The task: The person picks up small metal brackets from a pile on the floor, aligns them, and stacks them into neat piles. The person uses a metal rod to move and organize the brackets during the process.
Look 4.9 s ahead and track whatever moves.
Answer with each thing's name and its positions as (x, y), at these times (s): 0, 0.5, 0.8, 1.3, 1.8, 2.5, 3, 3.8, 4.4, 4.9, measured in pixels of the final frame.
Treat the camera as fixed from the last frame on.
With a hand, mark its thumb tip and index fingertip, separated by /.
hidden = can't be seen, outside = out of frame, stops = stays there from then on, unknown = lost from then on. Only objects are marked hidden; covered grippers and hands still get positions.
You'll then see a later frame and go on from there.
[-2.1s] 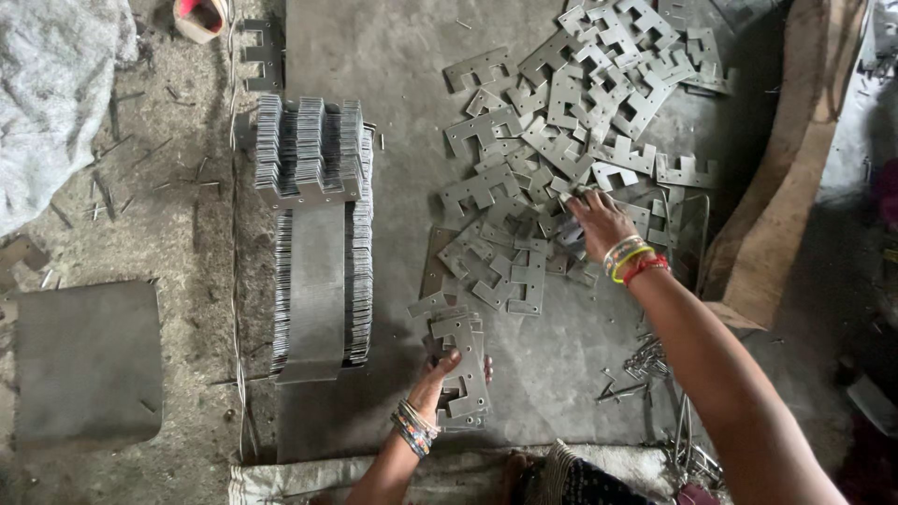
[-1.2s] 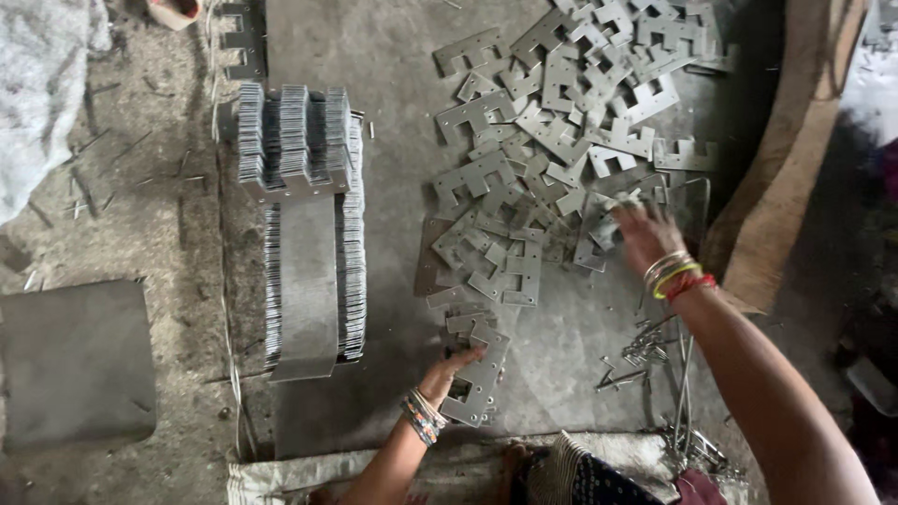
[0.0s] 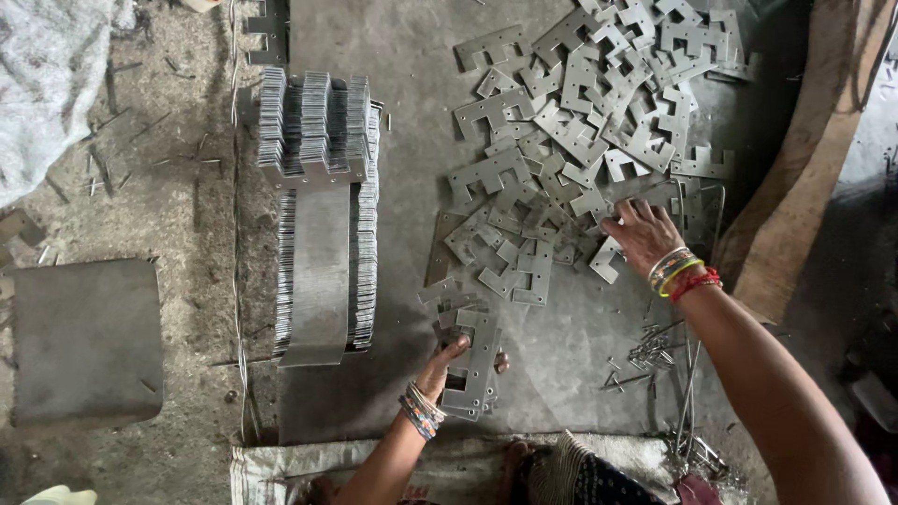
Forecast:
bunch of E-shaped metal brackets: (470, 362) (475, 356) (471, 349) (466, 347) (455, 350) (452, 352) (466, 349) (507, 358) (536, 338) (553, 351)
grey E-shaped metal bracket: (536, 271) (536, 271) (536, 271) (536, 271) (507, 305) (501, 320) hidden hidden hidden hidden
left hand: (464, 341)/(490, 339) (477, 335)/(492, 332) (450, 318)/(486, 320) (420, 317)/(457, 310) (422, 328)/(446, 319) (419, 335)/(456, 322) (471, 343)/(469, 323) (495, 323)/(495, 324) (473, 299)/(500, 288) (545, 353)/(535, 304)
right hand: (629, 249)/(603, 223) (624, 246)/(656, 236) (626, 249)/(646, 240) (548, 292)/(550, 270) (525, 261)/(560, 227) (505, 309)/(528, 265) (519, 344)/(515, 307) (548, 369)/(556, 333) (545, 372)/(580, 325) (553, 369)/(593, 324)

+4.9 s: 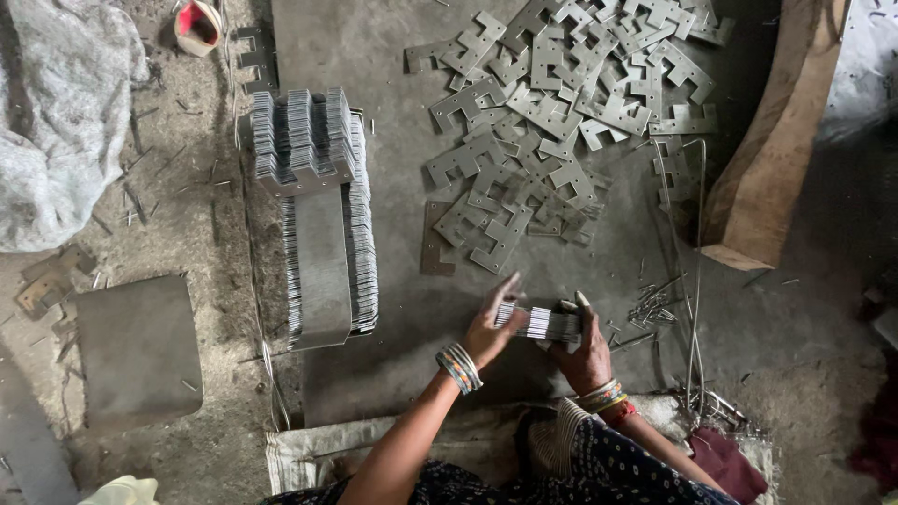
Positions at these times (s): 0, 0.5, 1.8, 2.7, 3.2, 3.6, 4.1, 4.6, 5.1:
bunch of E-shaped metal brackets: (542, 324) (552, 326) (302, 203) (302, 199) (282, 197) (281, 196) (281, 192) hidden hidden
left hand: (528, 325)/(519, 281) (531, 339)/(533, 306) (306, 242)/(208, 163) (299, 231)/(240, 160) (288, 225)/(218, 161) (290, 219)/(207, 164) (273, 241)/(194, 205) (399, 336)/(384, 310) (469, 267)/(470, 240)
right hand: (548, 343)/(580, 294) (541, 349)/(571, 301) (491, 293)/(498, 249) (324, 223)/(338, 150) (326, 219)/(331, 141) (314, 222)/(315, 142) (413, 222)/(414, 157) (462, 227)/(465, 174) (549, 239)/(553, 210)

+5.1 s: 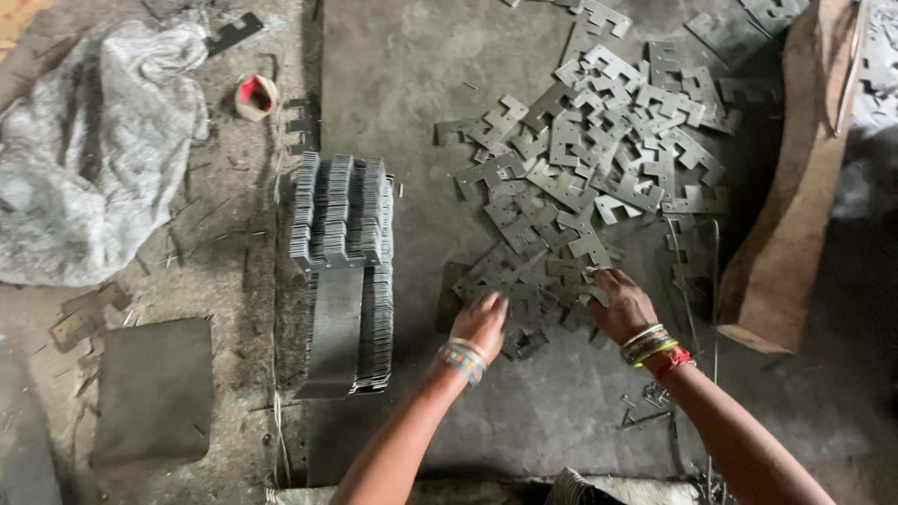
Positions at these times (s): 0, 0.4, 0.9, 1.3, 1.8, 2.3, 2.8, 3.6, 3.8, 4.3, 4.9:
bunch of E-shaped metal brackets: hidden hidden (493, 307) (472, 330) (461, 340) (448, 345) (461, 359) (464, 365) (466, 362) stops
left hand: (501, 327)/(502, 300) (511, 309)/(511, 291) (481, 299)/(485, 284) (472, 323)/(463, 303) (466, 338)/(445, 313) (420, 323)/(461, 327) (443, 335)/(467, 333) (440, 336)/(476, 339) (435, 338)/(475, 341) (429, 338)/(470, 339) (415, 337)/(468, 331)
right hand: (581, 304)/(586, 275) (588, 320)/(588, 289) (586, 321)/(593, 284) (593, 307)/(588, 292) (508, 331)/(518, 301) (519, 323)/(539, 281) (531, 328)/(546, 288) (554, 321)/(523, 310) (553, 313)/(530, 304) (564, 319)/(547, 299) (538, 308)/(510, 288)

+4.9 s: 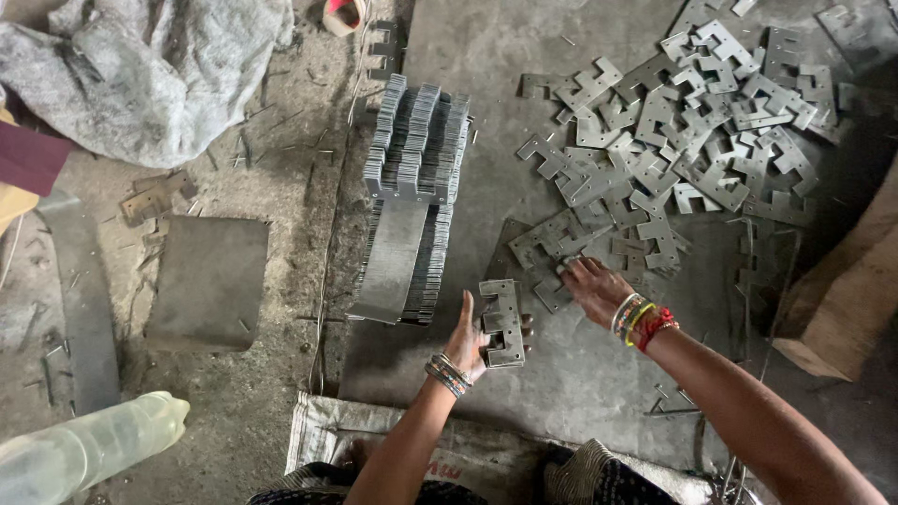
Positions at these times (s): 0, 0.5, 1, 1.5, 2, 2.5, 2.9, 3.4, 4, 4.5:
bunch of E-shaped metal brackets: (502, 324) (495, 322) (478, 323) (469, 317) (470, 324) (467, 331) (473, 323) (491, 342) (505, 352) (505, 363)
rusty brown metal bracket: (507, 250) (507, 250) (507, 250) (500, 258) (503, 304) hidden hidden hidden hidden hidden
left hand: (462, 293)/(513, 301) (460, 294)/(500, 300) (450, 300)/(489, 301) (433, 287)/(479, 293) (440, 300)/(473, 296) (438, 311)/(478, 313) (450, 313)/(468, 309) (492, 329)/(493, 323) (490, 317)/(513, 325) (491, 322)/(521, 339)
right hand: (586, 295)/(563, 269) (558, 292)/(542, 272) (565, 243)/(540, 231) (526, 248)/(494, 240) (521, 274)/(515, 241) (545, 179)/(561, 157) (535, 253)/(540, 233) (598, 258)/(584, 233) (594, 322)/(580, 292) (587, 299)/(594, 271)

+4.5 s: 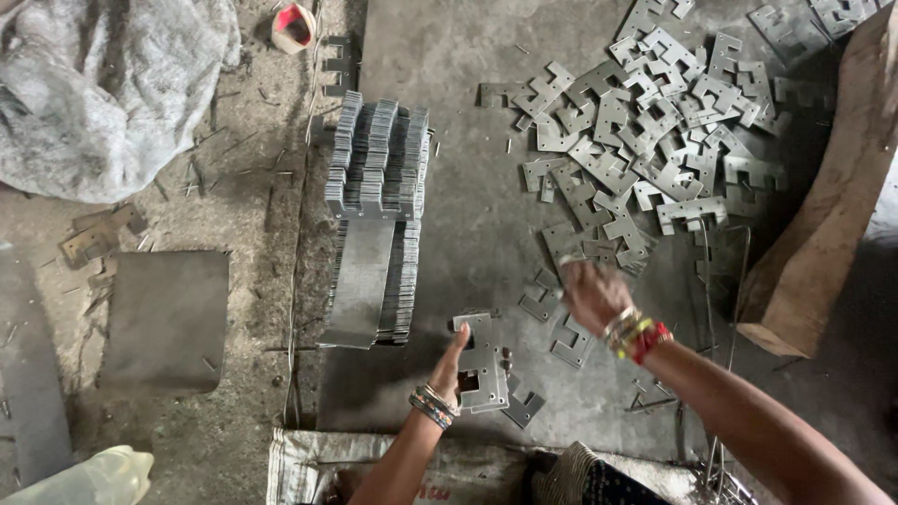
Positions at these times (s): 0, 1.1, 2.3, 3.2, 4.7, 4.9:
bunch of E-shaped metal brackets: (480, 363) (484, 349) (482, 368) (472, 362) (538, 358) (553, 363)
left hand: (463, 325)/(494, 337) (475, 333)/(481, 326) (450, 327)/(451, 317) (434, 316)/(487, 332) (514, 312)/(554, 334) (521, 310)/(570, 338)
right hand: (555, 292)/(560, 263) (580, 307)/(603, 280) (579, 316)/(551, 305) (529, 340)/(533, 332) (672, 434)/(686, 417) (674, 458)/(694, 444)

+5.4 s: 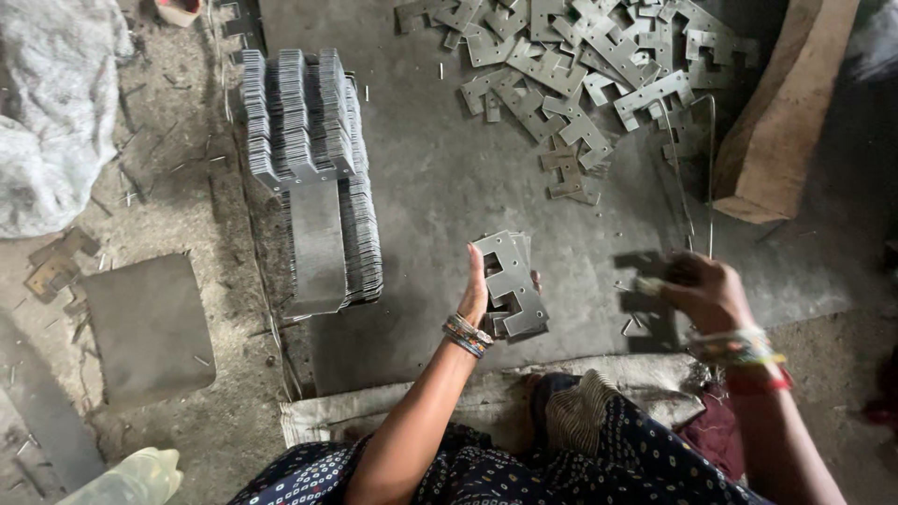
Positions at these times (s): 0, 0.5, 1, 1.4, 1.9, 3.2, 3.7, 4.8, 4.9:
bunch of E-shaped metal brackets: (511, 286) (527, 257) (511, 283) (507, 275) (500, 276) (363, 233) (300, 214) (280, 211) (278, 211)
left hand: (466, 247)/(524, 260) (519, 284)/(524, 251) (483, 220)/(504, 247) (414, 238)/(483, 233) (420, 235)/(473, 224) (222, 268)/(253, 246) (262, 219)/(253, 209) (168, 199)/(172, 200) (132, 205)/(138, 202)
right hand: (656, 289)/(660, 270) (540, 281)/(566, 216) (534, 303)/(541, 268) (520, 296)/(533, 250) (512, 296)/(515, 257) (386, 257)/(390, 228) (308, 234)/(289, 196) (301, 237)/(281, 188) (303, 236)/(282, 187)

